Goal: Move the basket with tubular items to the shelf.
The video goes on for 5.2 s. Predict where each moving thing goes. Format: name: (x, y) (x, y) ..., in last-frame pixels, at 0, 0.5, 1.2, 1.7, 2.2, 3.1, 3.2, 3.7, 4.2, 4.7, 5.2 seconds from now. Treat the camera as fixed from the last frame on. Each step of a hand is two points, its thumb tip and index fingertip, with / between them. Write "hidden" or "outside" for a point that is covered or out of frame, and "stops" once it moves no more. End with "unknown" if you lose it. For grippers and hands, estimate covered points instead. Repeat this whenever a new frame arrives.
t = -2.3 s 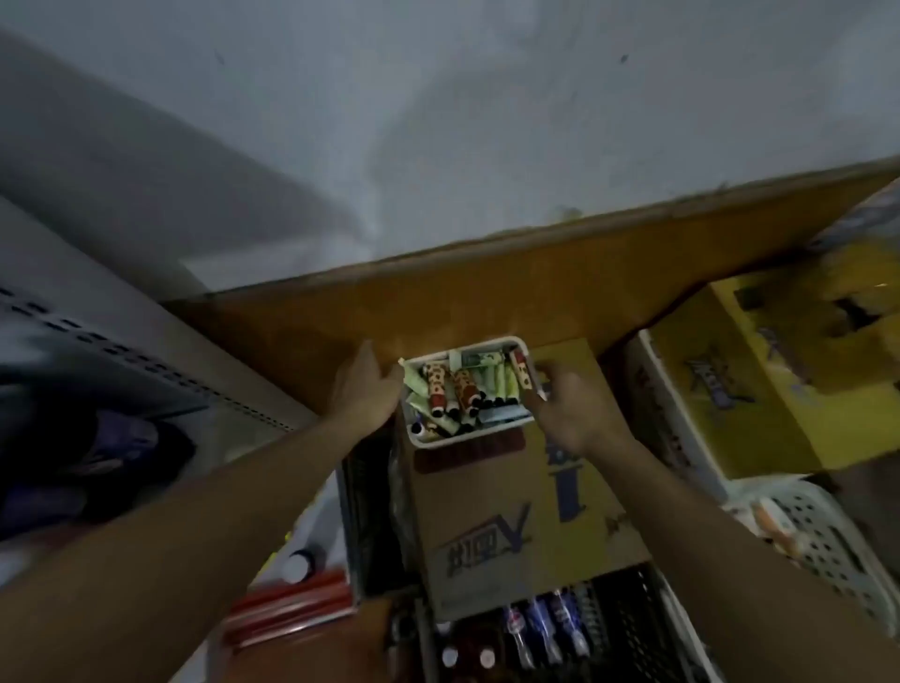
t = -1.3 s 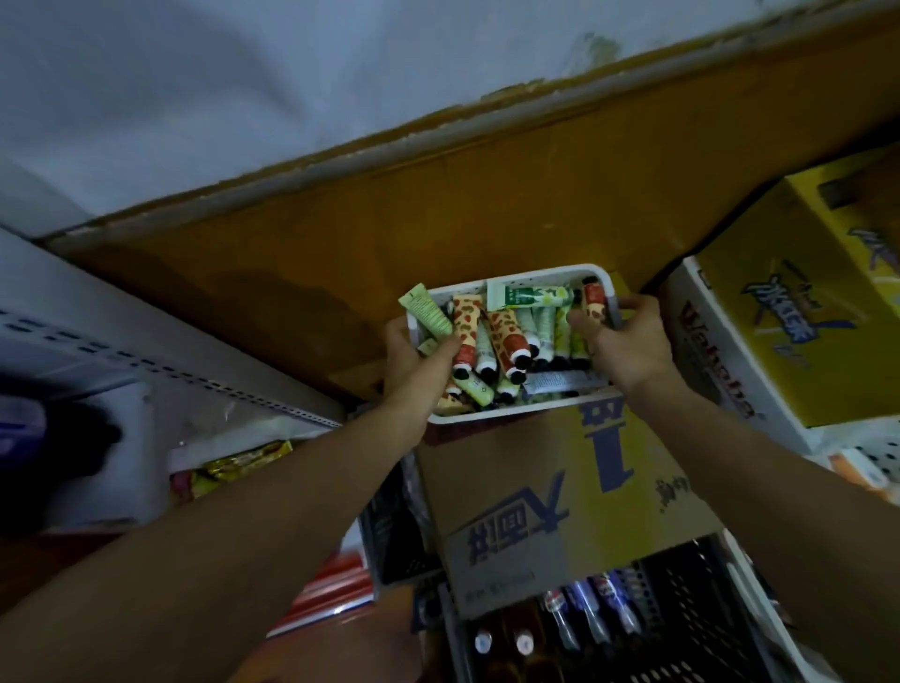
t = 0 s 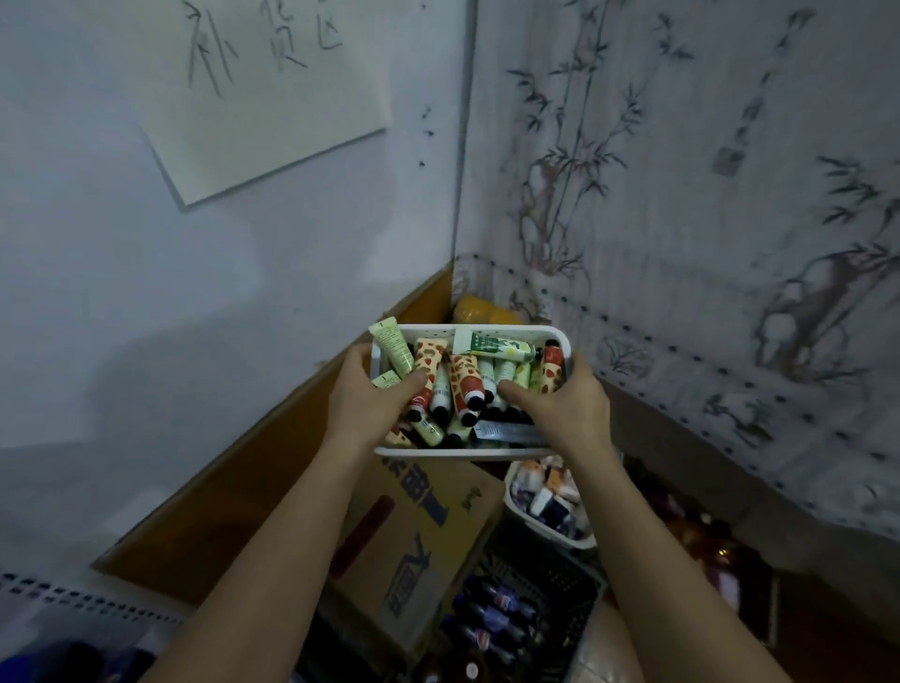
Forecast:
white perforated plastic basket: (470, 391) (728, 540) hidden hidden hidden hidden hidden hidden hidden hidden hidden
red and cream patterned tube: (423, 376) (687, 487) hidden hidden hidden hidden hidden hidden hidden hidden hidden
pale tube with dark green label: (496, 345) (805, 513) hidden hidden hidden hidden hidden hidden hidden hidden hidden
yellow-green tube: (392, 346) (678, 436) hidden hidden hidden hidden hidden hidden hidden hidden hidden
left hand: (430, 369)/(386, 347) (704, 476)/(658, 427) unknown
right hand: (498, 381)/(548, 364) (814, 568)/(899, 594) unknown

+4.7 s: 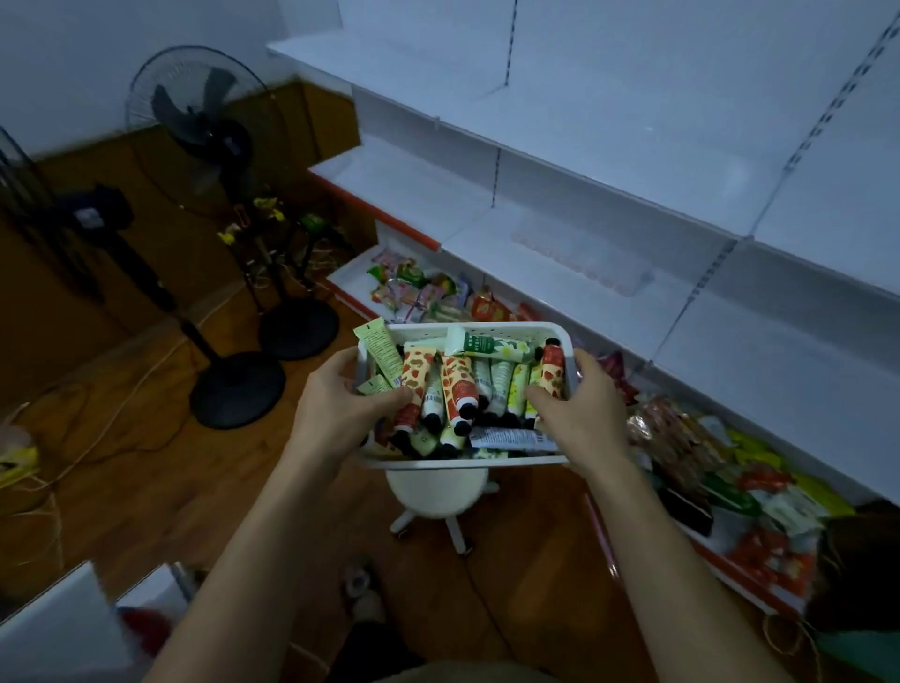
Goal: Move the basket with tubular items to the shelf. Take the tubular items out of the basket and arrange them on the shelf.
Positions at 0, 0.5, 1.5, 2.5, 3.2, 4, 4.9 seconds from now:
white perforated plastic basket: (465, 396) (414, 238) (452, 216) (519, 250) (652, 296) (686, 301) (663, 294)
red and cream patterned tube: (412, 387) (373, 222) (429, 204) (498, 235) (633, 272) (674, 279) (657, 271)
pale tube with dark green label: (491, 345) (427, 193) (461, 189) (532, 236) (672, 278) (712, 281) hidden
yellow-green tube: (380, 349) (348, 182) (418, 183) (485, 220) (618, 248) (664, 254) (637, 250)
left hand: (415, 385)/(365, 346) (372, 217)/(347, 199) (430, 205)/(414, 192) (502, 234)/(499, 224) (635, 270)/(633, 267) (677, 265)/(671, 264) (642, 264)/(650, 258)
right hand: (528, 384)/(548, 368) (458, 215)/(473, 201) (480, 204)/(487, 194) (546, 253)/(557, 247) (689, 298)/(703, 300) (729, 299)/(740, 306) (685, 262)/(688, 261)

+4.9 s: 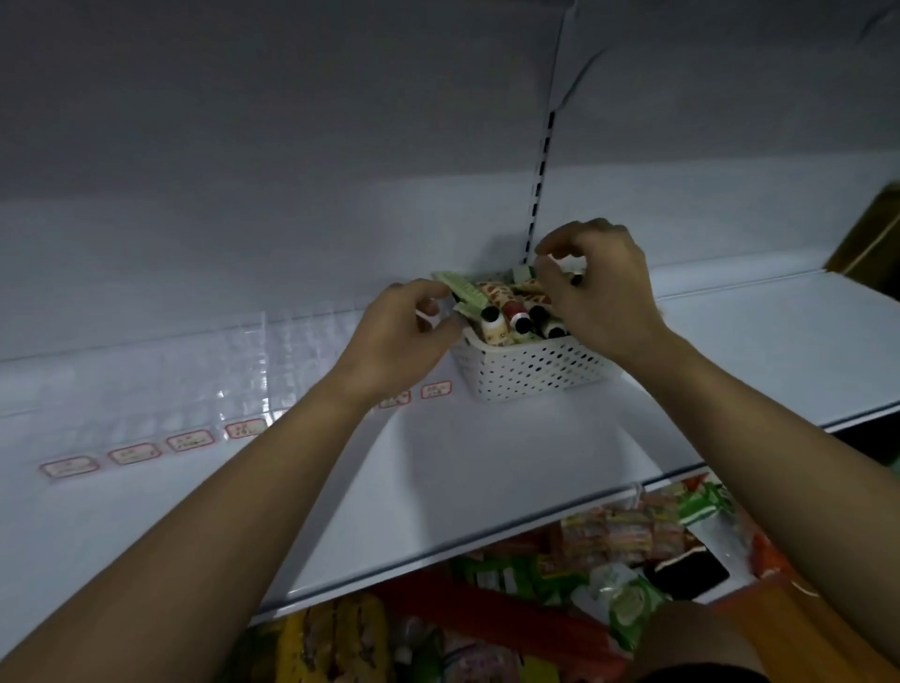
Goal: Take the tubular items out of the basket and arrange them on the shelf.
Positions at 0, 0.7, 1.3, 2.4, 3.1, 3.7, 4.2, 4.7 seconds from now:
red and cream patterned tube: hidden (490, 263) (421, 297) (486, 234) (458, 238) (435, 242) (443, 237) (425, 225)
red and cream patterned tube: (506, 307) (506, 307) hidden (465, 264) (438, 246) (416, 240) (418, 238) (401, 219)
red and cream patterned tube: hidden hidden hidden (513, 279) (506, 253) (456, 249) (462, 247) (451, 231)
red and cream patterned tube: hidden hidden hidden hidden hidden (499, 288) (478, 216) (471, 212)
left hand: (458, 315)/(456, 292) (427, 305)/(434, 282) (420, 311)/(433, 314) (489, 270)/(467, 272) (487, 264)/(481, 254) (466, 273)/(443, 286) (465, 272)/(453, 273) (463, 257)/(442, 237)
right hand: (542, 255)/(536, 252) (480, 244)/(481, 243) (482, 267)/(496, 263) (509, 298)/(526, 289) (534, 224)/(525, 219) (521, 284)/(516, 274) (514, 189)/(490, 217) (521, 285)/(515, 267)

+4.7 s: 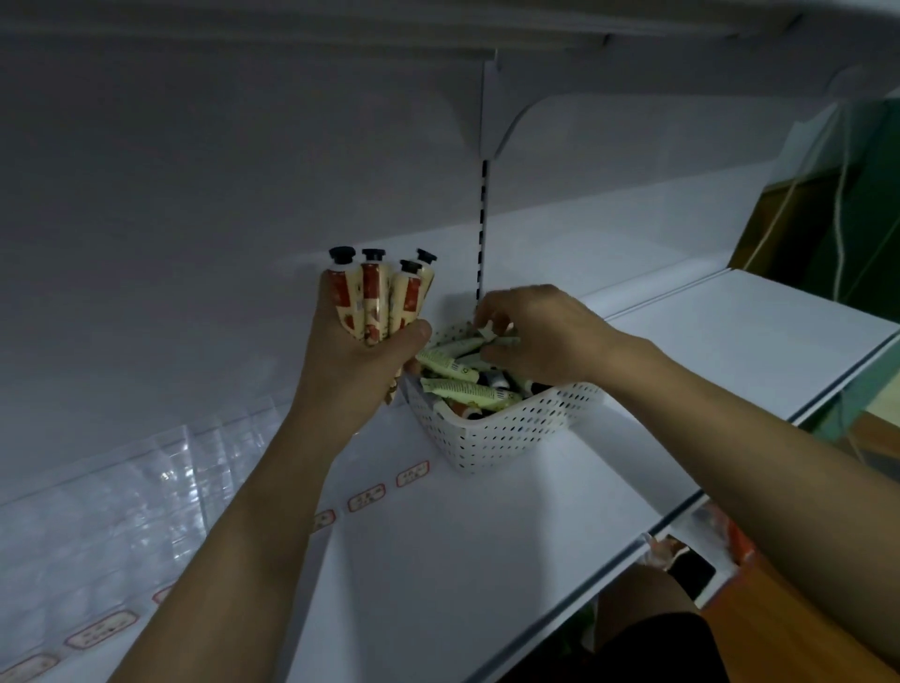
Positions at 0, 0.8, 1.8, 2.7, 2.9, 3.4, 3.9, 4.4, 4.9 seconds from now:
red and cream patterned tube: (374, 299) (223, 390) outside outside outside outside outside outside outside
red and cream patterned tube: (346, 296) (185, 398) outside outside outside outside outside outside outside
red and cream patterned tube: (405, 300) (264, 387) outside outside outside outside outside outside outside
red and cream patterned tube: (423, 277) (174, 390) outside outside outside outside outside outside outside
pale tube with dark green label: hidden (342, 378) outside (1, 550) (14, 542) (41, 532) (8, 545) outside outside
left hand: (424, 328)/(395, 307) (311, 387)/(302, 392) outside outside outside outside outside outside outside
right hand: (487, 343)/(476, 324) (392, 373)/(404, 389) outside (17, 544)/(51, 519) (26, 542)/(66, 523) (53, 525)/(76, 503) (42, 531)/(50, 521) outside outside

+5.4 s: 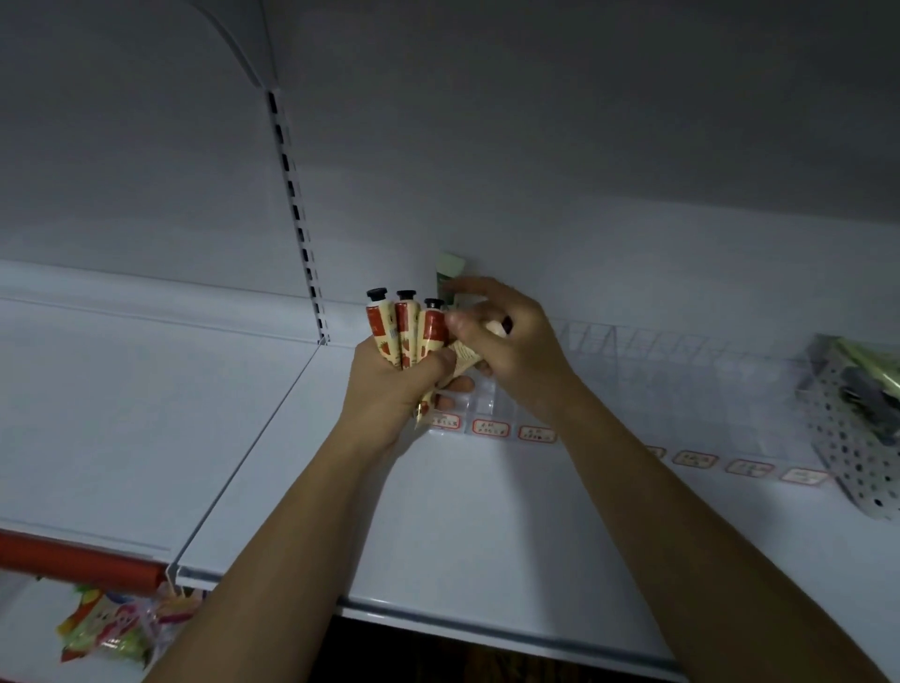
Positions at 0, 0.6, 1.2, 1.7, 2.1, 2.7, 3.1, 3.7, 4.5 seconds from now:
red and cream patterned tube: (406, 328) (400, 317) (412, 289) (399, 295) (421, 299) (406, 299) (421, 310) (455, 316) (504, 318)
red and cream patterned tube: (382, 328) (364, 322) (390, 296) (370, 305) (385, 306) (376, 305) (394, 311) (417, 310) (405, 305)
red and cream patterned tube: (430, 337) (423, 333) (430, 298) (422, 303) (458, 326) (534, 307) (502, 302) (496, 315) (500, 291)
red and cream patterned tube: (475, 346) (487, 335) (513, 281) (495, 296) (499, 271) stops
left hand: (449, 352)/(452, 340) (442, 338)/(440, 325) (446, 311)/(434, 304) (434, 310)/(432, 313) (448, 317)/(458, 313) (426, 319)/(433, 318) (436, 328)/(443, 329) (451, 326)/(448, 323) (439, 317)/(454, 299)
right hand: (455, 312)/(446, 300) (490, 345)/(485, 332) (498, 286)/(509, 290) (480, 307)/(500, 305) (481, 332)/(480, 282) (523, 316)/(527, 306) (496, 297)/(509, 286) (478, 321)/(511, 329) (505, 354)/(507, 322)

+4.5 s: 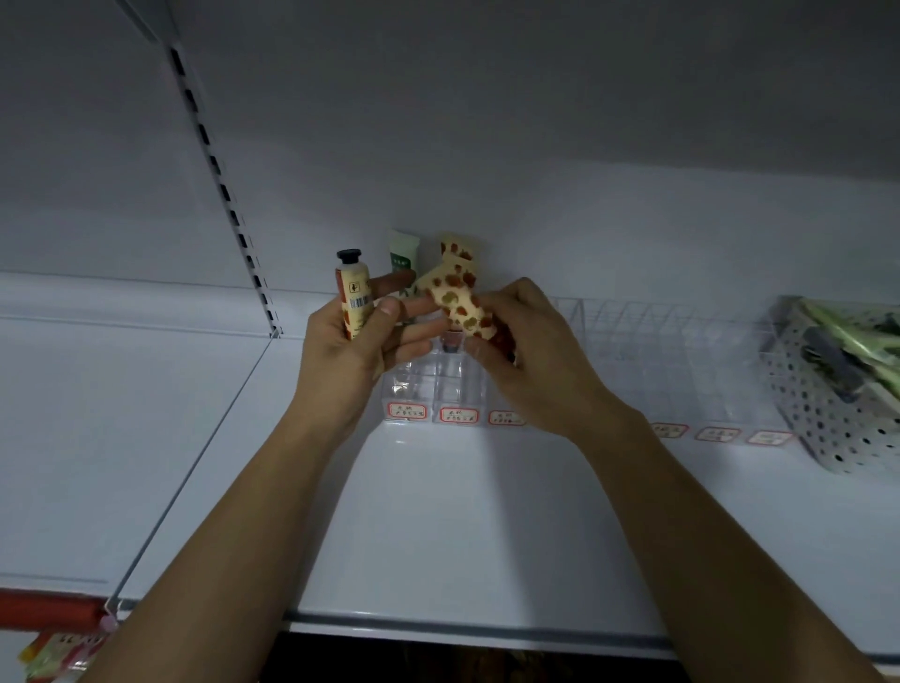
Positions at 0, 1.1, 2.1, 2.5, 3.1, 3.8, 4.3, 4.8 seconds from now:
red and cream patterned tube: (461, 301) (452, 322) (454, 305) (454, 305) (454, 305) hidden hidden hidden
red and cream patterned tube: (354, 292) (401, 323) (439, 336) (491, 322) (456, 337) (462, 344) stops
yellow-green tube: (841, 331) (841, 331) (841, 331) (841, 331) (841, 331) (841, 331) (841, 331) (885, 278)
left hand: (393, 302)/(409, 282) (413, 333)/(412, 307) (431, 346)/(412, 301) (420, 342)/(425, 325) (433, 388)/(434, 328) (506, 376)/(510, 321) (771, 387)/(779, 355) outside
right hand: (468, 337)/(468, 303) (445, 328)/(461, 324) (446, 373)/(457, 335) (484, 308)/(490, 302) (435, 334)/(460, 336) (577, 349)/(580, 328) outside/(894, 313) outside

